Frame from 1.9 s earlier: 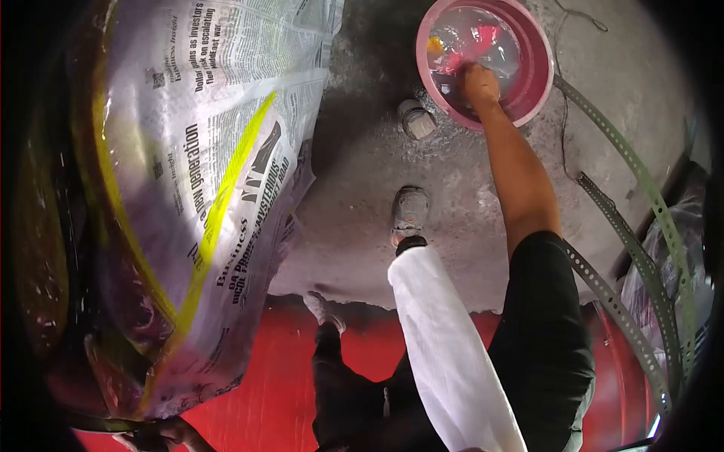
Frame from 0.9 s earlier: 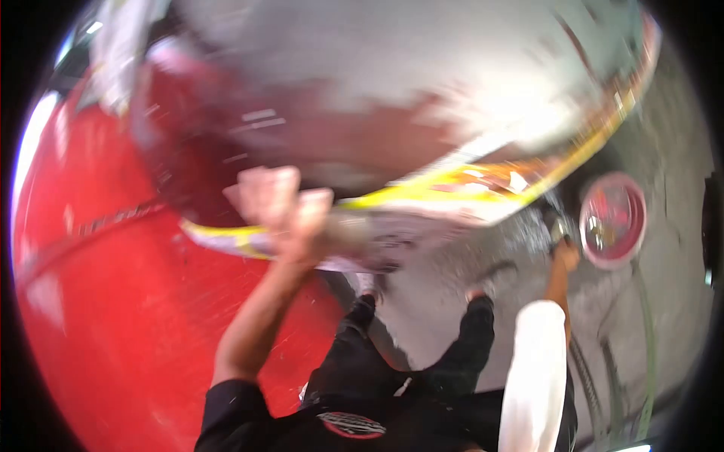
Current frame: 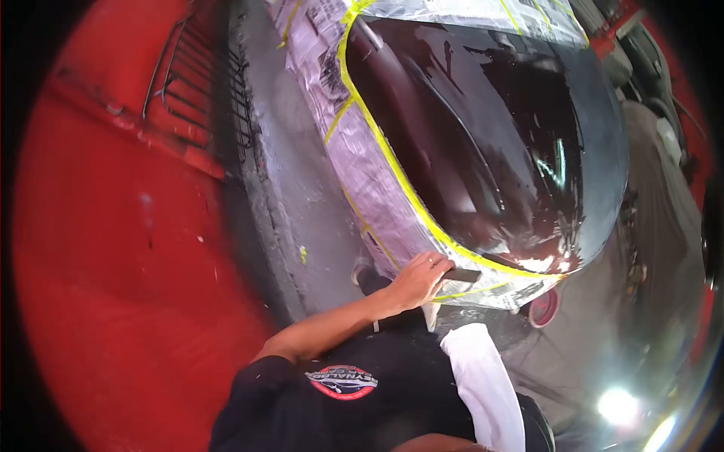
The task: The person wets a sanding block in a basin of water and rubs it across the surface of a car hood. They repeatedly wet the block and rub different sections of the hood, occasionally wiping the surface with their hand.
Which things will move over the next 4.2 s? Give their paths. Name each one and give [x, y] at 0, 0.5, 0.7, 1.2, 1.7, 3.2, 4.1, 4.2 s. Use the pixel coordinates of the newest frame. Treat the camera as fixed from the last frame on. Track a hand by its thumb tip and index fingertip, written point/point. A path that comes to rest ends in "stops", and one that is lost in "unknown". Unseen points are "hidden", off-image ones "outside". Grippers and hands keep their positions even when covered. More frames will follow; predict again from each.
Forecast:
small block wrapped in grey sandpaper: hidden hidden hidden [321, 282] [293, 230] [374, 84] [394, 103] [417, 141]
flat dark brown rubber block: [457, 275] [406, 143] [397, 123] [378, 78] [342, 23] [464, 48] stops
left hand: [440, 279]/[449, 260] [385, 136]/[404, 128] [400, 116]/[409, 122] [388, 67]/[388, 81] [357, 13]/[352, 24] [463, 43]/[472, 44] stops
right hand: [500, 342]/[500, 344] [460, 299]/[457, 302] [423, 293]/[420, 295] [338, 273]/[337, 281] [307, 225]/[306, 237] [357, 59]/[366, 55] [377, 84]/[387, 83] [392, 104]/[402, 106]

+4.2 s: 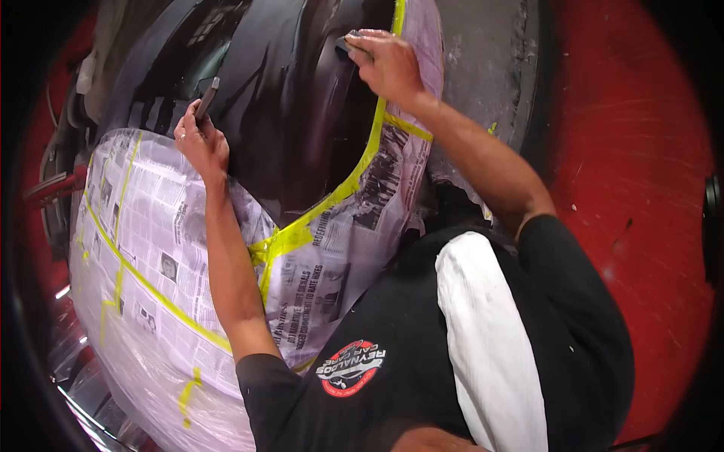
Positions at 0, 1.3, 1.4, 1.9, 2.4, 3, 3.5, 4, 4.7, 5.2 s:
small block wrapped in grey sandpaper: [350, 44] [335, 89] [345, 49] [343, 78] [340, 96] [337, 77] [332, 105] [331, 75] [337, 90] [330, 119]
right hand: [349, 65]/[343, 50] [339, 89]/[332, 71] [342, 71]/[336, 55] [343, 72]/[339, 61] [339, 91]/[335, 77] [338, 79]/[335, 64] [340, 104]/[327, 92] [343, 84]/[331, 73] [346, 98]/[336, 86] [335, 115]/[330, 109]

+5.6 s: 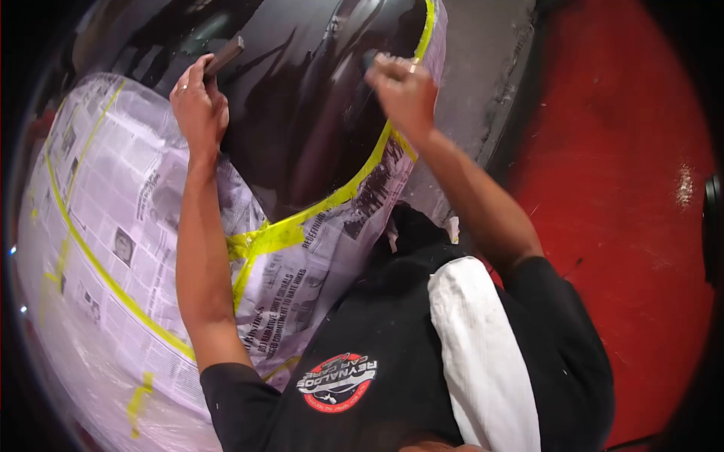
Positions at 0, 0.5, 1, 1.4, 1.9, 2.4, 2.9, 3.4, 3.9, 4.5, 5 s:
small block wrapped in grey sandpaper: [374, 63] [366, 79] [359, 92] [381, 54] [352, 119] [373, 89] [382, 61] [349, 103] [360, 78] [306, 164] [309, 118]
right hand: [365, 80]/[369, 65] [361, 81]/[369, 67] [357, 89]/[361, 73] [367, 70]/[369, 60] [361, 113]/[362, 116] [368, 89]/[370, 77] [372, 78]/[373, 66] [358, 100]/[356, 87] [350, 99]/[347, 89] [313, 163]/[305, 151] [306, 133]/[306, 118]

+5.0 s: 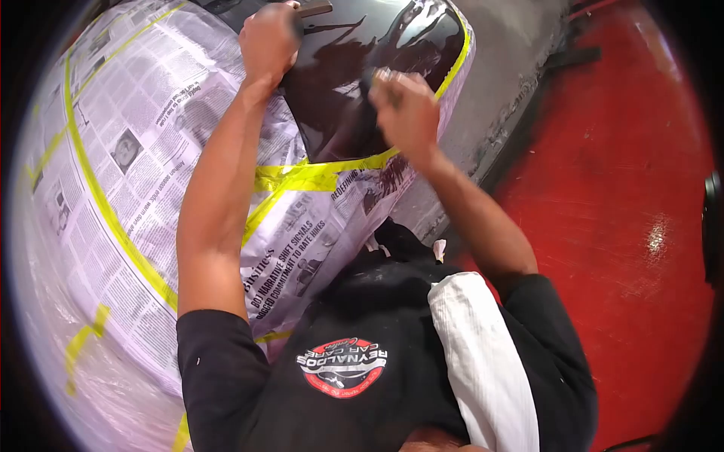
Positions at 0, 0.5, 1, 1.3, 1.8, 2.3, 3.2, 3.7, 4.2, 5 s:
small block wrapped in grey sandpaper: [377, 81] [388, 80] [347, 122] [395, 62] [364, 99] [390, 98] [419, 85] [471, 118] [390, 82] [382, 98]
flat dark brown rubber block: [311, 9] [312, 11] [312, 12] [313, 13] hidden hidden [387, 37] [351, 176] [326, 97] [301, 14]
left hand: [284, 18]/[293, 6] [281, 23]/[291, 6] [285, 20]/[292, 5] [285, 21]/[292, 5] [283, 22]/[294, 4] [288, 18]/[298, 2] [356, 26]/[386, 17] [316, 134]/[365, 144] [267, 26]/[283, 1] [298, 22]/[312, 5]
right hand: [370, 93]/[373, 82] [382, 92]/[383, 84] [347, 109]/[357, 100] [388, 67]/[395, 55] [373, 102]/[369, 88] [384, 112]/[382, 99] [422, 94]/[425, 83] [464, 121]/[472, 111] [383, 99]/[383, 82] [387, 107]/[385, 91]

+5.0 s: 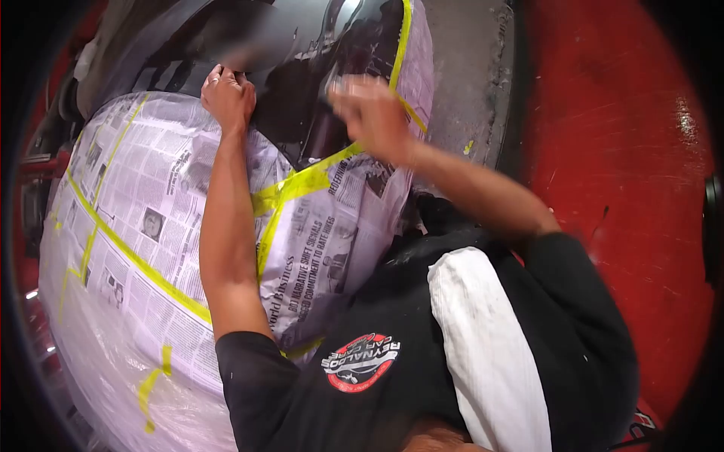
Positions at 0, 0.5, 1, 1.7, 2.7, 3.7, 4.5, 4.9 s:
small block wrapped in grey sandpaper: [334, 90] [326, 79] [334, 92] [330, 70] [335, 101] [324, 113] [346, 53] [325, 85]
flat dark brown rubber block: [238, 58] [250, 57] stops
right hand: [342, 96]/[333, 84] [336, 93]/[327, 83] [337, 91]/[327, 83] [330, 85]/[324, 72] [338, 100]/[336, 93] [327, 110]/[324, 104] [338, 72]/[336, 61] [331, 88]/[326, 82]

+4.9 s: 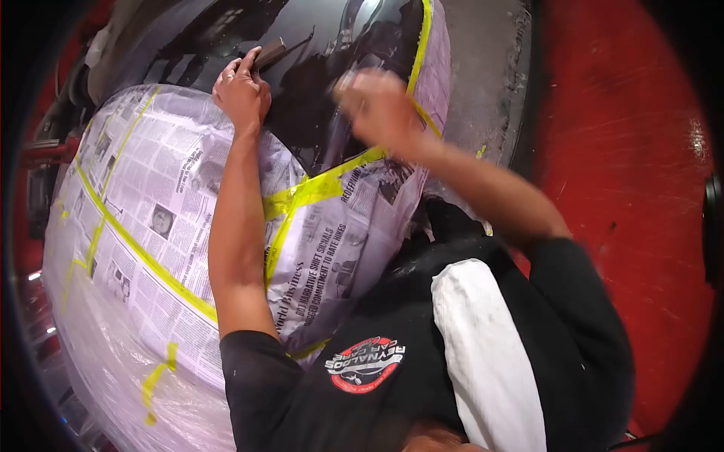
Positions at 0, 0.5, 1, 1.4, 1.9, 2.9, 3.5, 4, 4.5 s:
small block wrapped in grey sandpaper: [343, 89] [355, 105] [356, 125] [329, 130] [364, 65] [361, 141] [489, 126] [463, 135] [363, 102]
flat dark brown rubber block: [268, 55] [269, 55] [268, 55] [267, 55] [260, 49] [389, 41] [337, 173] [236, 56] [250, 61]
left hand: [253, 62]/[259, 46] [254, 64]/[259, 45] [252, 65]/[258, 45] [250, 66]/[256, 46] [252, 64]/[251, 46] [358, 35]/[384, 23] [306, 177]/[341, 154] [233, 82]/[231, 56] [240, 82]/[234, 59]
right hand: [349, 93]/[344, 86] [362, 118]/[353, 107] [366, 122]/[359, 112] [342, 128]/[332, 116] [362, 79]/[354, 69] [372, 157]/[361, 140] [490, 136]/[493, 118] [459, 133]/[463, 114] [361, 118]/[356, 99]

